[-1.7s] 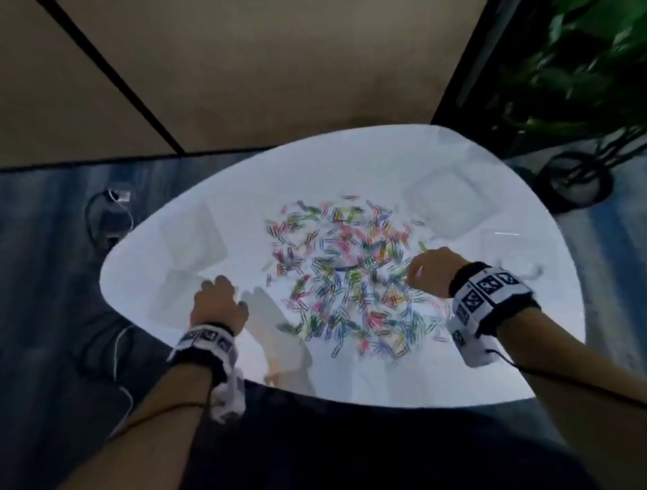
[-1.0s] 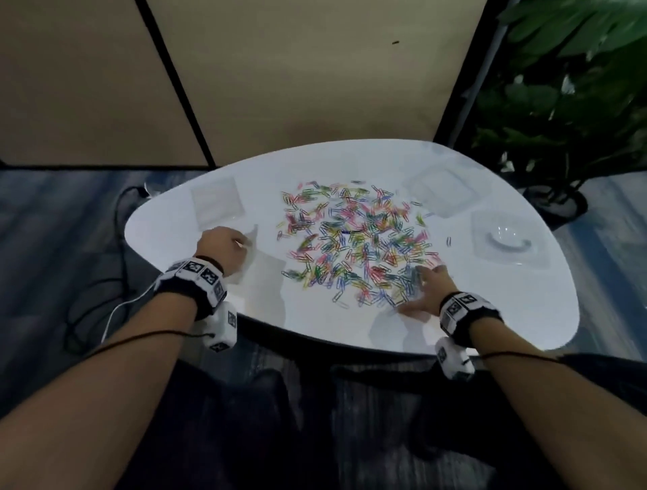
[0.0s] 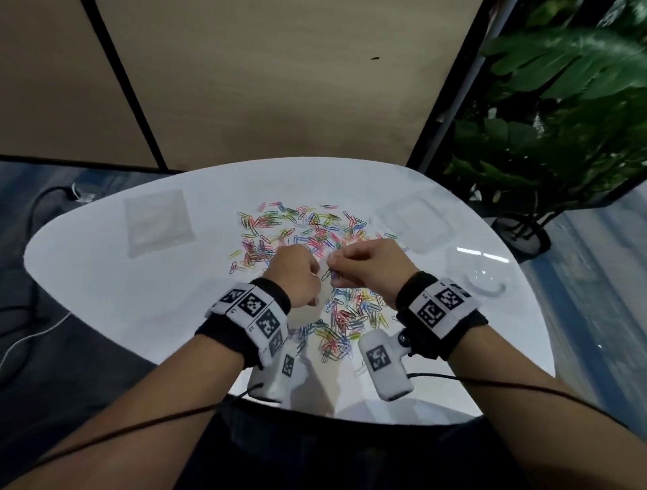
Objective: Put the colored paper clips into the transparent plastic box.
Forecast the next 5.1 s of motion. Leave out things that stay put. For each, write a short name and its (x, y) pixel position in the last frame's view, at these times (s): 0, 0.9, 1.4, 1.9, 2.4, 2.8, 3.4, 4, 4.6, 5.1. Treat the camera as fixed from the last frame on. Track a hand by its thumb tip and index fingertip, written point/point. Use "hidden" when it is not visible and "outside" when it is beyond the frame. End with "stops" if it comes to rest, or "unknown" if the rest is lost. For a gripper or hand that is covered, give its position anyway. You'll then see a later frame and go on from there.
small clear plastic bag: (309, 305) (298, 298) (294, 299) (296, 297) (308, 306) (299, 306) (298, 293) (300, 294) (300, 309) (307, 291)
pinch of colored paper clips: hidden hidden hidden (357, 284) (322, 279) hidden hidden hidden hidden hidden
pinch of colored paper clips: hidden hidden hidden hidden hidden hidden hidden (357, 285) (317, 278) hidden
left hand: (312, 278)/(316, 274) (296, 272)/(303, 266) (293, 274)/(302, 267) (295, 273)/(306, 267) (311, 272)/(318, 269) (300, 268)/(310, 264) (291, 266)/(303, 274) (294, 270)/(308, 271) (309, 265)/(319, 266) (296, 268)/(312, 270)
right hand: (332, 262)/(333, 265) (396, 312)/(397, 290) (345, 338)/(351, 299) (356, 285)/(361, 287) (323, 290)/(324, 284) (327, 283)/(314, 284) (353, 307)/(374, 278) (358, 287)/(360, 284) (317, 284)/(312, 276) (415, 343)/(422, 301)

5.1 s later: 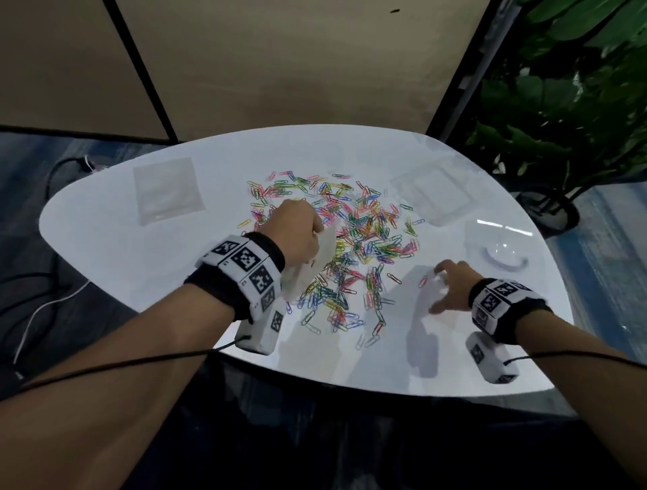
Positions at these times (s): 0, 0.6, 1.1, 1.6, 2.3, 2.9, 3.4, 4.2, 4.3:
small clear plastic bag: (315, 258) (304, 259) (303, 258) (305, 280) (303, 264) (291, 264) (300, 262) (286, 273) (288, 276)
pinch of colored paper clips: hidden (357, 277) (342, 235) (322, 250) hidden hidden hidden hidden hidden
pinch of colored paper clips: hidden hidden hidden hidden (375, 302) (327, 292) (333, 218) (305, 246) (306, 255)
left hand: (305, 234)/(321, 238) (293, 237)/(311, 234) (288, 238)/(311, 241) (311, 242)/(321, 237) (296, 238)/(308, 238) (277, 234)/(294, 234) (285, 235)/(302, 234) (296, 232)/(309, 233) (294, 237)/(304, 235)
right hand: (427, 315)/(436, 273) (365, 284)/(360, 272) (348, 231)/(342, 230) (326, 255)/(322, 248) (362, 349)/(369, 290) (329, 299)/(327, 286) (332, 225)/(335, 221) (311, 257)/(297, 244) (317, 263)/(308, 247)

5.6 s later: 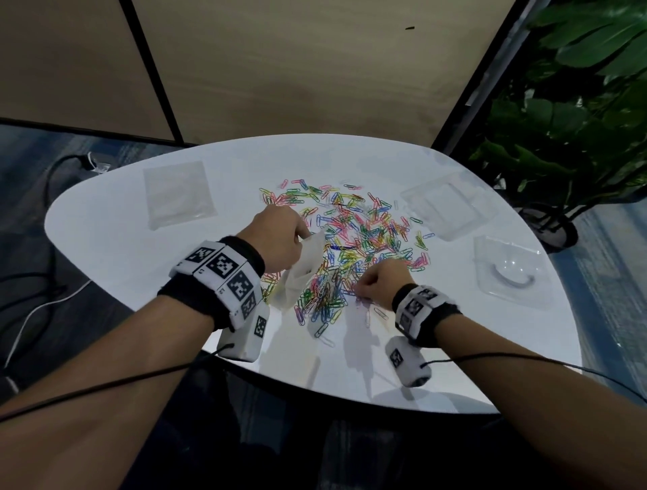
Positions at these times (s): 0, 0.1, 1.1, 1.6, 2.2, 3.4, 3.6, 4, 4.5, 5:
small clear plastic bag: (302, 269) (302, 270) (287, 244) (231, 250) (250, 277) (257, 271) (256, 269) (263, 278) (263, 275) (266, 273)
pinch of colored paper clips: hidden hidden hidden (314, 289) (271, 238) hidden hidden hidden hidden hidden
pinch of colored paper clips: hidden hidden hidden hidden hidden hidden hidden (369, 296) (339, 288) (305, 240)
left hand: (293, 237)/(308, 237) (294, 236)/(309, 236) (268, 209)/(283, 206) (220, 211)/(239, 210) (253, 238)/(269, 249) (248, 235)/(264, 239) (244, 243)/(259, 247) (252, 255)/(267, 257) (250, 253)/(267, 257) (255, 248)/(272, 252)
right hand: (361, 286)/(362, 296) (352, 269)/(356, 274) (322, 266)/(313, 257) (323, 284)/(320, 286) (278, 242)/(275, 237) (292, 243)/(270, 245) (355, 277)/(354, 260) (363, 332)/(372, 277) (342, 290)/(338, 288) (313, 233)/(307, 233)

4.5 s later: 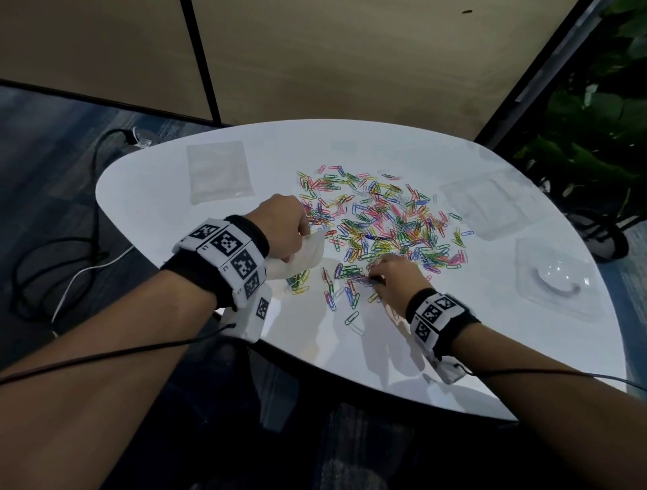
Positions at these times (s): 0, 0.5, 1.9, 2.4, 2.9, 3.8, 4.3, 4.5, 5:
small clear plastic bag: (300, 257) (304, 255) (299, 258) (293, 255) (293, 255) (279, 244) (252, 238) (253, 237) (265, 245)
pinch of colored paper clips: (372, 278) (347, 224) hidden hidden hidden hidden hidden hidden hidden
pinch of colored paper clips: hidden hidden hidden (337, 275) (339, 230) hidden hidden hidden hidden
pinch of colored paper clips: (298, 282) (298, 282) (298, 282) (298, 282) (298, 282) (298, 282) (291, 276) (288, 268) (321, 238)
left hand: (290, 233)/(306, 239) (295, 229)/(311, 234) (287, 232)/(304, 231) (279, 227)/(295, 230) (282, 231)/(298, 236) (266, 228)/(277, 223) (226, 209)/(247, 210) (226, 212)/(247, 212) (242, 217)/(262, 219)
right hand: (375, 280)/(371, 277) (356, 218)/(349, 218) (352, 334)/(372, 293) (340, 281)/(337, 271) (342, 235)/(340, 233) (343, 347)/(356, 321) (289, 292)/(290, 252) (296, 285)/(285, 275) (330, 240)/(328, 237)

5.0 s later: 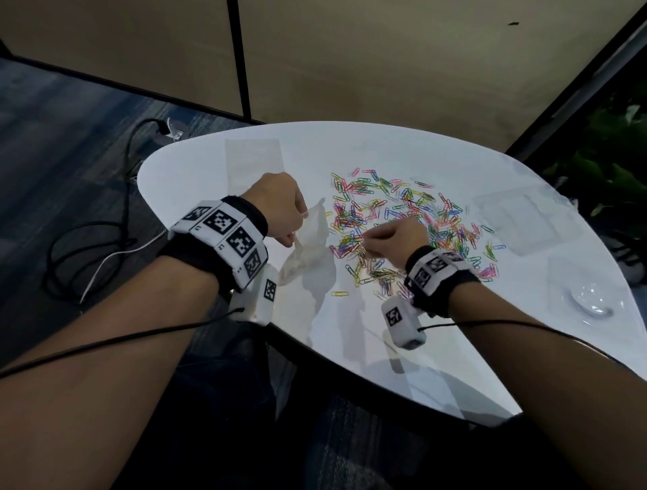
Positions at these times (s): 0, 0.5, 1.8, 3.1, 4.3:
small clear plastic bag: (306, 245) (310, 260) (312, 239) (319, 252) (317, 239)
pinch of colored paper clips: (359, 241) (330, 235) hidden hidden hidden
left hand: (288, 214)/(305, 218) (316, 230)/(328, 231) (297, 213)/(313, 216) (317, 215)/(331, 216) (300, 211)/(317, 216)
right hand: (366, 244)/(364, 241) (331, 243)/(327, 236) (377, 294)/(359, 269) (334, 237)/(333, 243) (387, 201)/(384, 196)

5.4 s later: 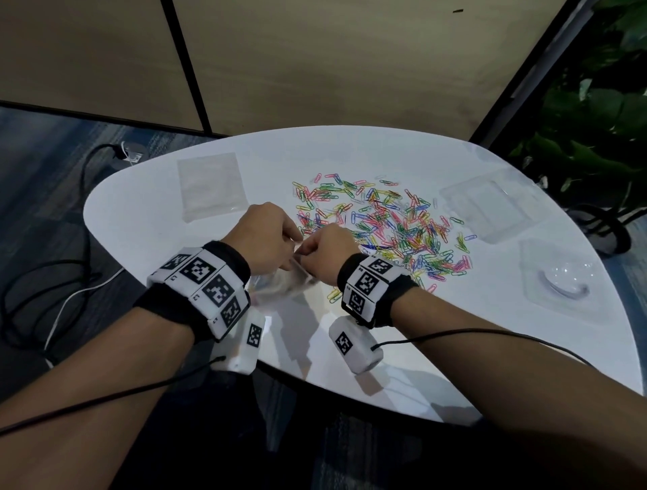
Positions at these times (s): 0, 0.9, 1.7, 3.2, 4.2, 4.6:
small clear plastic bag: (280, 280) (283, 264) (300, 268) (303, 265) (313, 267) (305, 267)
left hand: (281, 239)/(298, 239) (264, 240)/(281, 237) (292, 243)/(309, 240) (290, 245)/(307, 244) (304, 239)/(322, 244) (297, 232)/(310, 233)
right hand: (296, 255)/(298, 259) (352, 304)/(338, 285) (326, 229)/(319, 228) (396, 299)/(385, 289) (323, 258)/(313, 243) (340, 247)/(313, 244)

